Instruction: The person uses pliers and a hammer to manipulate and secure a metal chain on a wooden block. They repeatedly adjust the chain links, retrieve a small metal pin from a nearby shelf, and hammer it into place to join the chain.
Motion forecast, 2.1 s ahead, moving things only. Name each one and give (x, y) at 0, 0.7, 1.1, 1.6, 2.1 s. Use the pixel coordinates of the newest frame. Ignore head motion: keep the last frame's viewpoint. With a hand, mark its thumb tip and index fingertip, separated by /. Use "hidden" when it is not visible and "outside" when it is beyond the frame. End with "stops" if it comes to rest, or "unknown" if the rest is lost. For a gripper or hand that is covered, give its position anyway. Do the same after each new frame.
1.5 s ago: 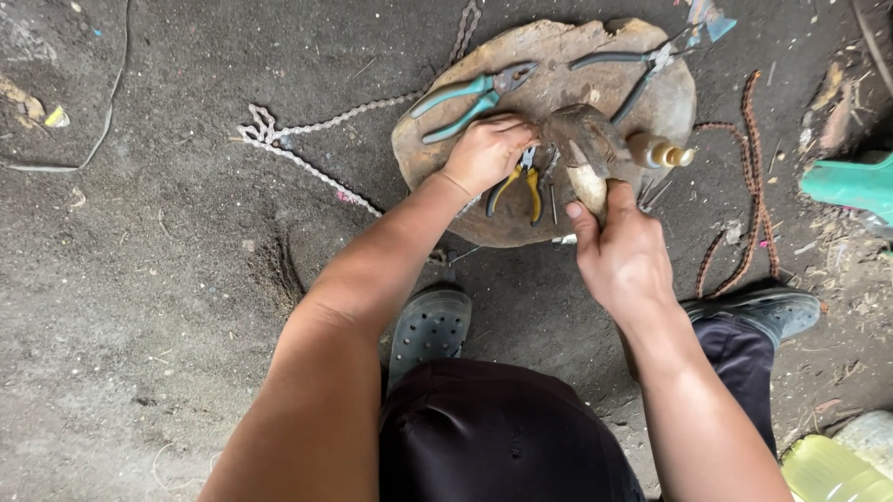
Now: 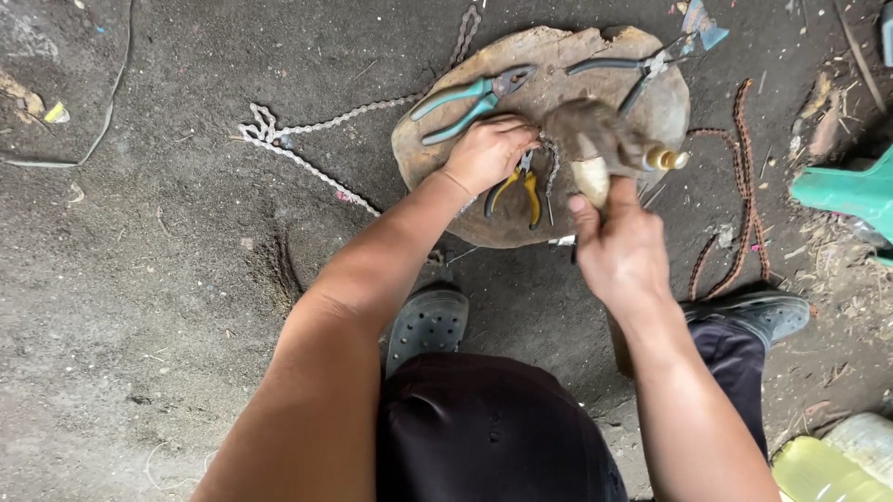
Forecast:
claw hammer with wooden handle: (593, 176) (589, 183) (719, 208) (616, 195) (689, 212)
right hand: (575, 205)/(595, 204) (571, 214)/(594, 225) (644, 234)/(672, 220) (599, 232)/(618, 237) (638, 234)/(664, 222)

